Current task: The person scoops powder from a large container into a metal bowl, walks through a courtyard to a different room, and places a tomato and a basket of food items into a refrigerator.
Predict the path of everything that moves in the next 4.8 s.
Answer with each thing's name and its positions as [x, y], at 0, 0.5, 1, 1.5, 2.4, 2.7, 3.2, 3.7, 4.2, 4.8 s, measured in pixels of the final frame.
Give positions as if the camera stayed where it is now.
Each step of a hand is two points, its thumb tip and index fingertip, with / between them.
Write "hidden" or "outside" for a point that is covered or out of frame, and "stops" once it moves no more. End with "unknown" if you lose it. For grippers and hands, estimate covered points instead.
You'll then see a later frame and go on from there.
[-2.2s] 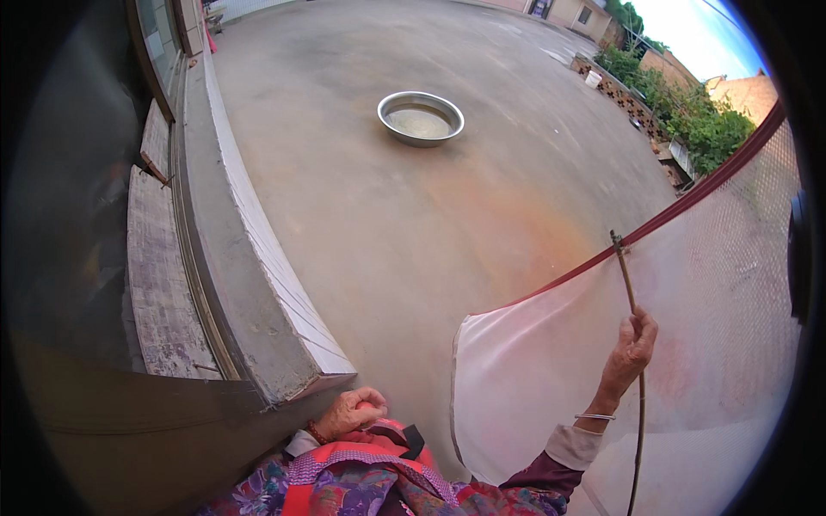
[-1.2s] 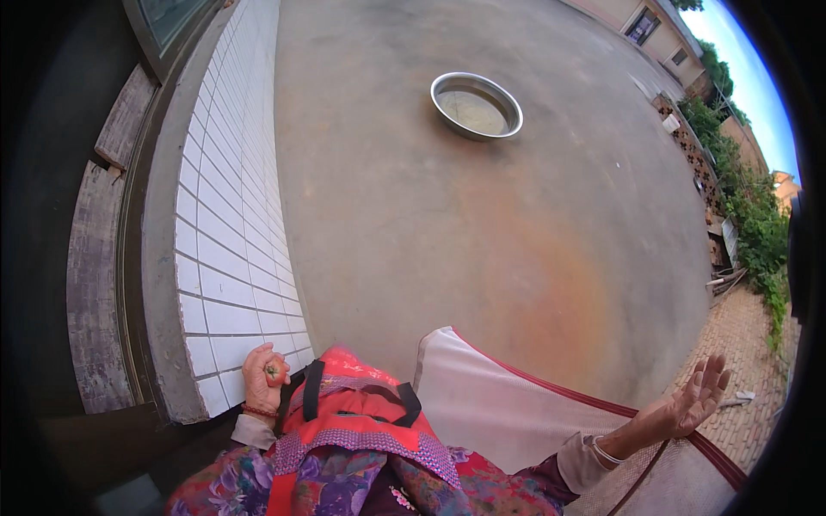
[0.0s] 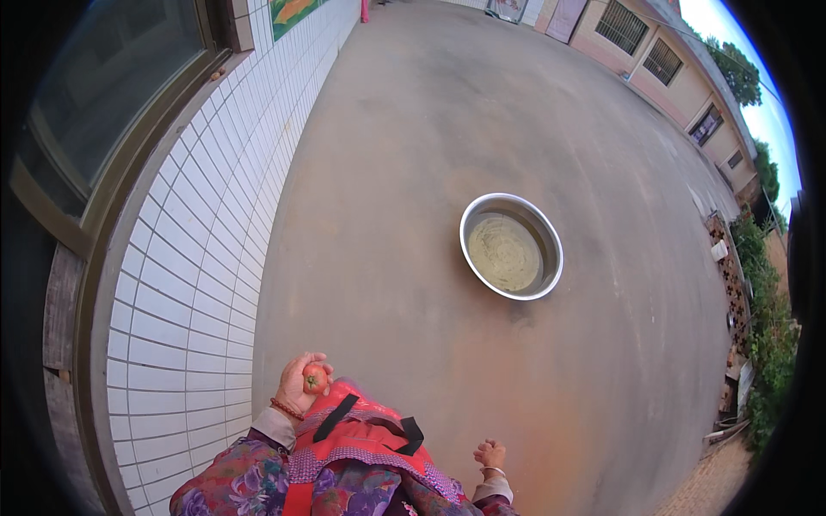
red tomato: [315, 378] [323, 253] [354, 171] [374, 136] [428, 66] [422, 64] [428, 47] [429, 39] [430, 24] [431, 20]
left hand: [304, 353]/[318, 358] [315, 238]/[324, 239] [350, 162]/[352, 163] [373, 129]/[377, 134] [425, 62]/[429, 65] [419, 60]/[423, 63] [426, 43]/[426, 45] [423, 36]/[427, 38] [425, 22]/[430, 24] [427, 18]/[428, 19]
right hand: [480, 444]/[483, 440] [443, 331]/[445, 328] [446, 283]/[448, 291] [468, 189]/[472, 193] [482, 140]/[484, 148] [474, 105]/[477, 111] [480, 103]/[486, 109] [480, 83]/[479, 84] [476, 65]/[478, 69] [463, 43]/[464, 45]

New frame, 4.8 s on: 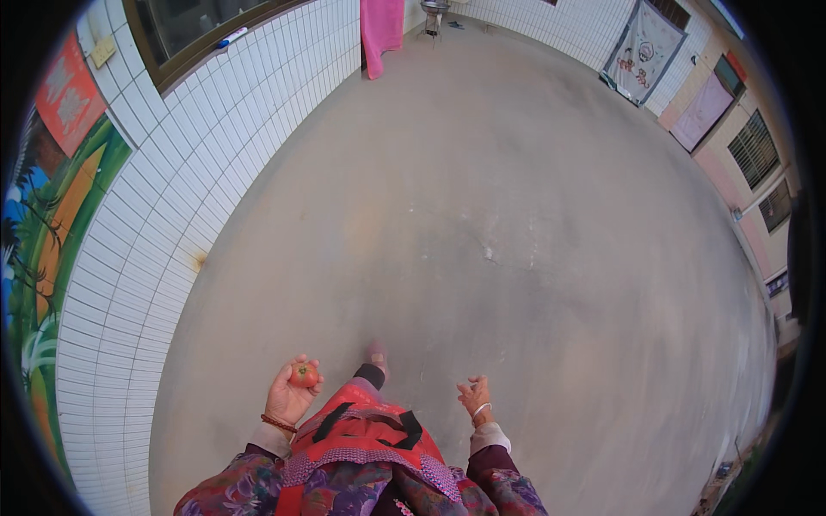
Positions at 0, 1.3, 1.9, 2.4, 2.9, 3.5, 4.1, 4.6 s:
red tomato: [305, 374] [357, 125] [362, 71] [353, 45] [336, 3] outside stops
pink door curtain: [381, 28] [381, 28] [381, 28] [381, 28] [381, 28] [381, 28] outside outside
left hand: [288, 362]/[302, 356] [350, 122]/[358, 121] [356, 69]/[362, 67] [346, 43]/[352, 42] [340, 3]/[334, 2] outside stops
right hand: [460, 385]/[466, 380] [457, 166]/[458, 170] [461, 145]/[464, 148] [430, 81]/[431, 84] [420, 70]/[423, 73] [377, 7]/[376, 8] outside outside

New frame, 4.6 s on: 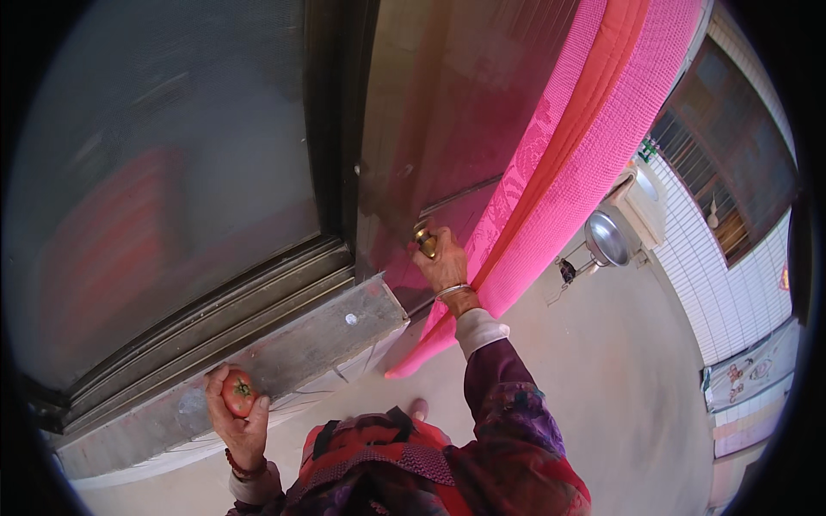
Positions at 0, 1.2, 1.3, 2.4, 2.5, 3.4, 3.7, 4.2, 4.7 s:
red tomato: [239, 392] [335, 334] [336, 333] [386, 272] [383, 270] [331, 239] [325, 254] [319, 247] [273, 181]
pink door curtain: [587, 155] [607, 176] [614, 182] [599, 216] [603, 219] [305, 37] stops
brown metal door with brass knob: [465, 142] [437, 129] [437, 129] [437, 129] [437, 129] [398, 101] [393, 115] [410, 108] [413, 91]
left hand: [263, 399]/[226, 369] [358, 332]/[321, 310] [355, 331]/[318, 310] [401, 269]/[385, 259] [397, 269]/[380, 260] [343, 235]/[321, 235] [337, 247]/[319, 254] [309, 243]/[311, 245] [267, 177]/[273, 180]
right hand: [416, 253]/[434, 230] [553, 251]/[561, 235] [567, 250]/[576, 236] [567, 287]/[584, 275] [535, 298]/[548, 286] [326, 152]/[316, 141] [313, 154]/[306, 149] [337, 112]/[332, 109] [370, 99]/[368, 96]

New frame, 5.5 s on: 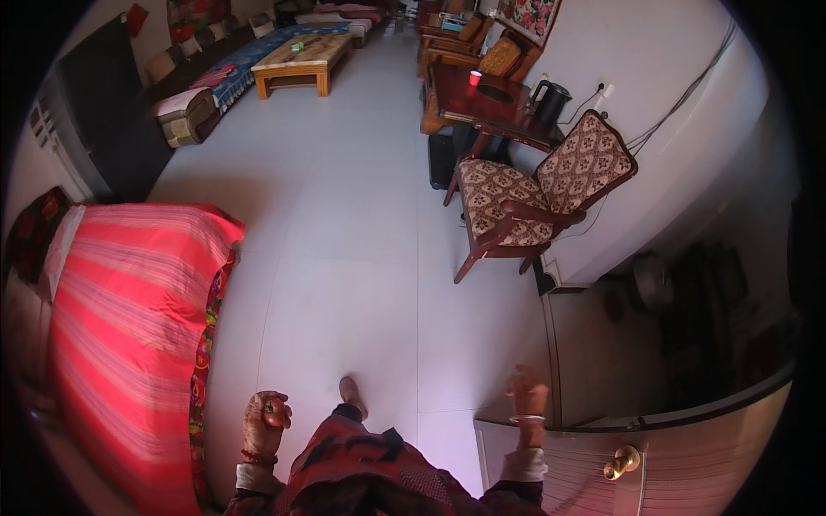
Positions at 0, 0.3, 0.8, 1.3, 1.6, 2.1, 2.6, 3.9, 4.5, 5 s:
red tomato: [275, 413] [262, 323] [283, 211] [293, 160] [274, 136] [288, 121] [277, 126] [226, 105] [197, 103] [178, 103]
left hand: [257, 395]/[274, 395] [248, 314]/[258, 304] [281, 196]/[285, 200] [290, 150]/[291, 156] [274, 129]/[272, 136] [290, 116]/[283, 119] [273, 118]/[277, 119] [219, 103]/[222, 105] [189, 103]/[193, 104] [170, 103]/[173, 103]
right hand: [514, 376]/[516, 370] [419, 352]/[421, 347] [370, 287]/[364, 290] [364, 240]/[360, 247] [346, 219]/[345, 229] [354, 151]/[348, 161] [370, 175]/[370, 171] [279, 149]/[281, 155] [254, 140]/[250, 146] [238, 122]/[238, 127]

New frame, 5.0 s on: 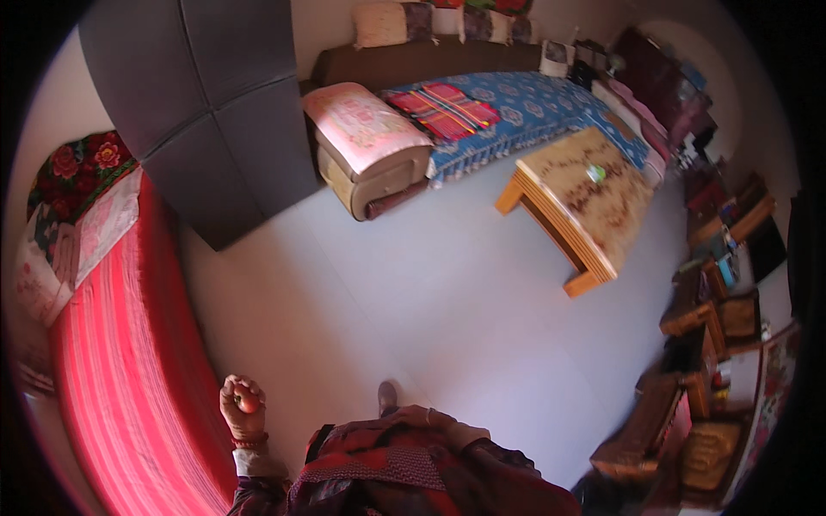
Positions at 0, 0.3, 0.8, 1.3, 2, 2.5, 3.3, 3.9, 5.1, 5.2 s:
red tomato: [246, 399] [241, 380] [200, 312] [183, 273] [170, 278] [167, 265] [164, 226] [186, 181] stops
gray upper-right refrigerator door: [239, 41] [239, 41] [239, 41] [239, 41] [245, 21] [251, 15] [351, 1] stops
left hand: [228, 381]/[236, 380] [223, 365]/[230, 364] [187, 299]/[191, 296] [170, 267]/[175, 264] [156, 278]/[161, 274] [156, 265]/[160, 262] [155, 222]/[160, 219] [174, 182]/[178, 179] stops
right hand: [392, 422]/[387, 420] [377, 384]/[372, 383] [333, 307]/[332, 303] [273, 198]/[275, 199] [235, 93]/[241, 108] [251, 98]/[246, 107] [357, 131]/[350, 134] [238, 24]/[243, 19] stops

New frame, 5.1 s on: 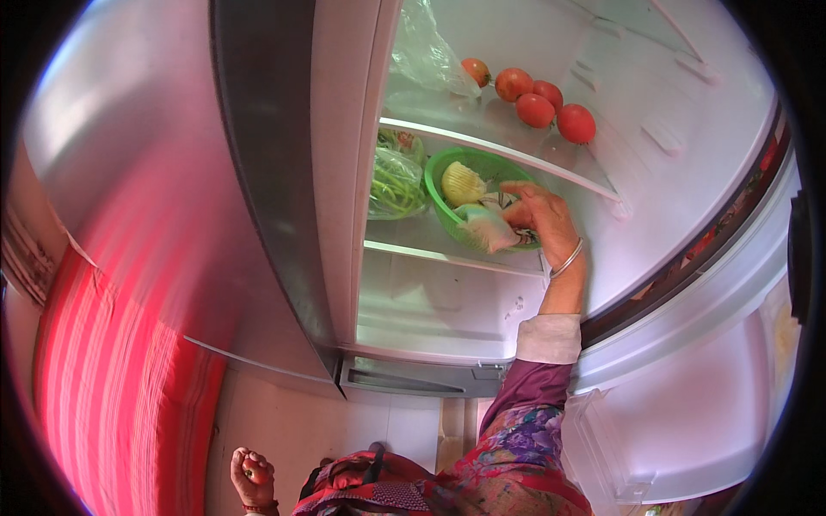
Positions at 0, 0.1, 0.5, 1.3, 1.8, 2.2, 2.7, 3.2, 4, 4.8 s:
red tomato: [256, 471] [255, 471] [258, 468] [254, 471] [257, 467] [260, 465] [259, 468] [257, 468] [272, 470] [276, 474]
green plastic basket: [483, 199] [483, 199] [483, 199] [483, 199] [483, 199] [483, 199] [493, 204] [485, 268] [431, 335] [442, 300]
plaid cloth: [493, 222] [497, 212] [487, 212] [506, 200] [478, 190] [497, 201] [504, 197] [500, 272] [441, 342] [447, 302]
pale yellow steamed bun: [462, 183] [462, 183] [462, 183] [462, 183] [462, 183] [462, 183] [462, 183] [446, 267] [402, 352] [418, 307]
left hand: [235, 453]/[244, 452] [236, 452]/[244, 452] [237, 449]/[246, 448] [236, 452]/[244, 451] [238, 449]/[246, 449] [241, 447]/[249, 447] [240, 448]/[249, 448] [242, 447]/[250, 447] [266, 451]/[273, 450] [267, 455]/[274, 453]
right hand: [522, 194]/[509, 189] [514, 185]/[512, 178] [481, 221]/[490, 204] [527, 175]/[522, 166] [456, 193]/[460, 160] [479, 203]/[484, 164] [509, 259]/[528, 232] [501, 345]/[517, 335] [445, 398]/[455, 386] [459, 316]/[462, 299]

